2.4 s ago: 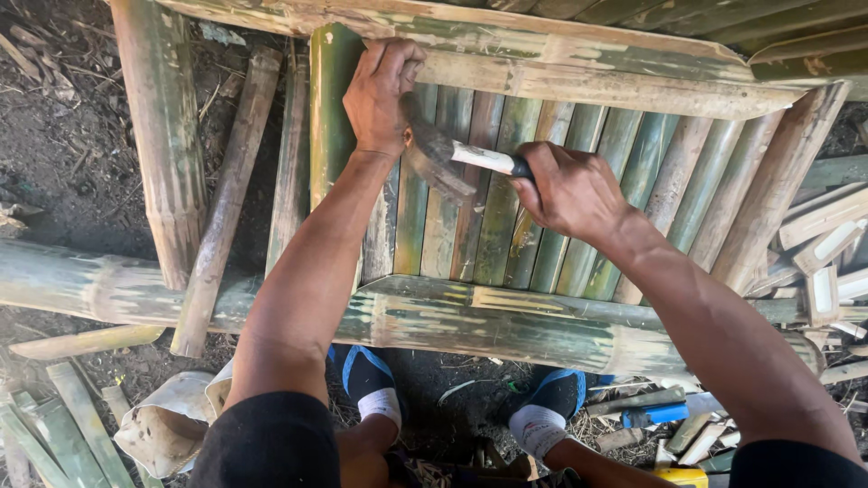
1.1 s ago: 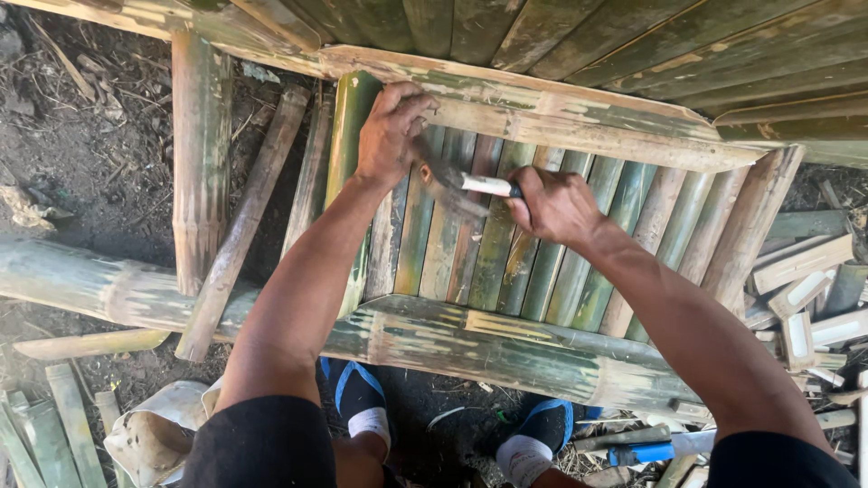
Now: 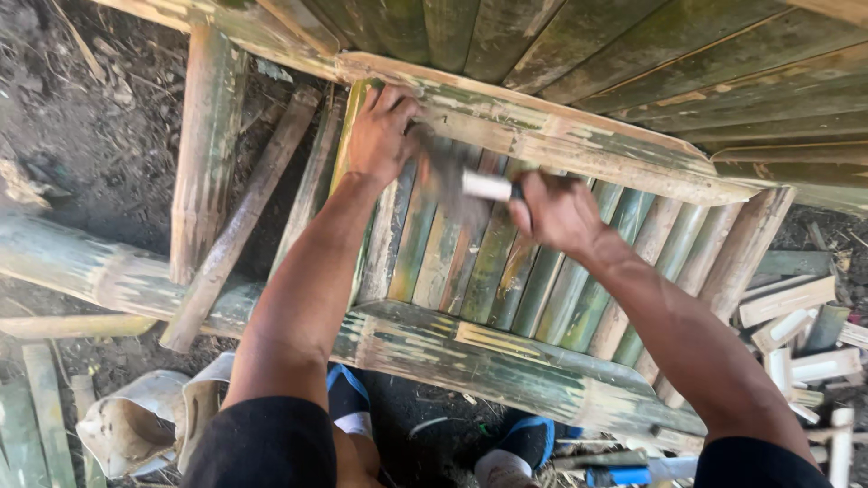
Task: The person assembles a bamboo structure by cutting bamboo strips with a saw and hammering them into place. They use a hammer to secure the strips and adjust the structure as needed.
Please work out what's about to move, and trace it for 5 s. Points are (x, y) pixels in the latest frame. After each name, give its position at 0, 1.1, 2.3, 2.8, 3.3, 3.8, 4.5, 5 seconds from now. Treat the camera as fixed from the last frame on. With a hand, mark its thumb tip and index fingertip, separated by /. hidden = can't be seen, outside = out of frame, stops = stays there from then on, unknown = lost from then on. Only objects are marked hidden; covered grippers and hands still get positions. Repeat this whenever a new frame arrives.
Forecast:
claw hammer with white and black handle: (488, 187) (492, 155) (501, 218) (499, 225) (495, 229) (497, 239) (639, 258) (638, 217)
left hand: (425, 135)/(417, 116) (423, 134)/(416, 119) (108, 423)/(108, 417) (187, 405)/(185, 402) (172, 404)/(169, 397) (124, 411)/(109, 420) (608, 129)/(612, 123) (596, 129)/(606, 126)
right hand: (512, 199)/(522, 189) (518, 177)/(530, 166) (502, 245)/(501, 253) (499, 254)/(498, 261) (495, 262)/(504, 263) (496, 269)/(503, 270) (645, 279)/(656, 274) (661, 239)/(668, 226)

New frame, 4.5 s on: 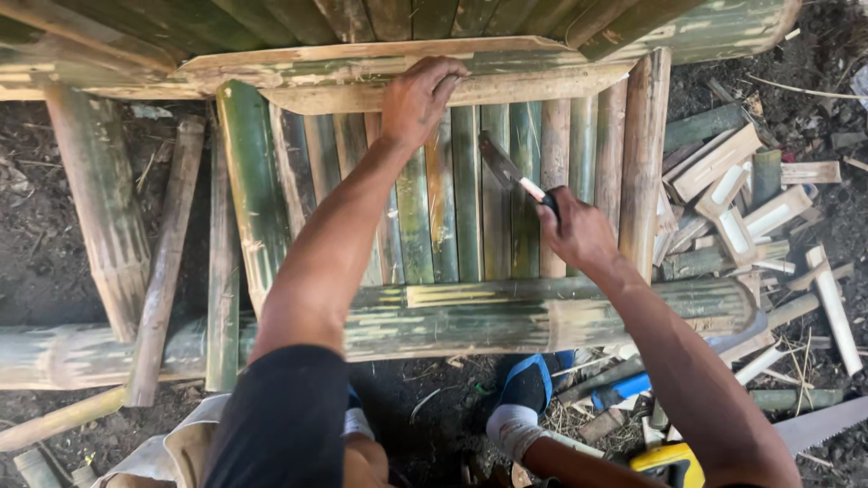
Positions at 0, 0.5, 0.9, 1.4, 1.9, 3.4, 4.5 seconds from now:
claw hammer with white and black handle: (532, 190) (505, 174) (507, 181) (505, 174) (503, 136) (537, 177) (517, 118)
left hand: (450, 83)/(451, 76) (448, 87)/(454, 81) (446, 88)/(452, 82) (443, 88)/(450, 80) (435, 90)/(447, 81) (409, 72)/(414, 62) (406, 64)/(412, 55)
right hand: (542, 207)/(553, 199) (535, 164)/(539, 151) (534, 152)/(540, 148) (531, 148)/(537, 143) (532, 133)/(538, 130) (527, 118)/(536, 107) (529, 123)/(539, 114)

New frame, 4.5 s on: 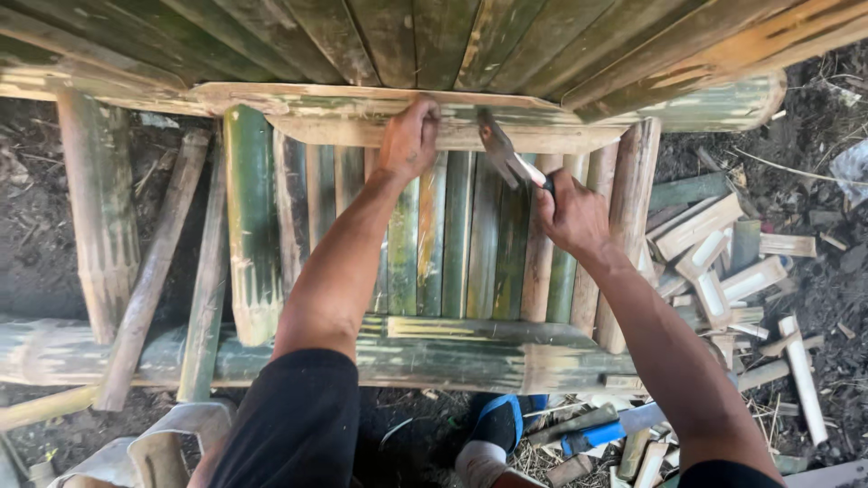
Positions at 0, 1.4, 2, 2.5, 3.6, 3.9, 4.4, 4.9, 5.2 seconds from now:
claw hammer with white and black handle: (532, 174) (507, 196) stops
long narrow brownish bamboo strip: (155, 268) (116, 295) (102, 274) (284, 248) (339, 219) (408, 289) (524, 397) (543, 421) (544, 431)
machete with blue handle: (637, 419) (637, 419) (637, 419) (637, 419) (664, 404) (684, 404) (744, 434) (750, 402) (760, 401)
left hand: (429, 119)/(436, 112) outside (29, 364)/(10, 363) (236, 293)/(239, 272) (327, 210)/(310, 188) (463, 290)/(440, 240) (651, 419)/(649, 389) (671, 423)/(655, 426) (680, 426)/(659, 428)
right hand: (542, 194)/(552, 186) (579, 352)/(591, 330) (606, 378)/(616, 352) (643, 411)/(650, 402) (604, 410)/(610, 416) (622, 411)/(616, 414) (660, 457)/(663, 456) (677, 444)/(694, 443) (686, 451)/(706, 448)

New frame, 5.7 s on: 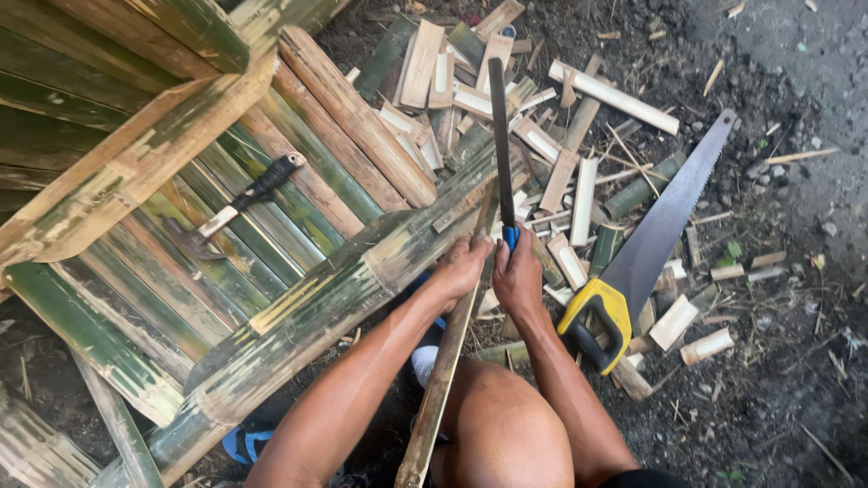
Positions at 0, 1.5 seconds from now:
long narrow brownish bamboo strip: (452, 336) (430, 329)
machete with blue handle: (503, 156) (569, 144)

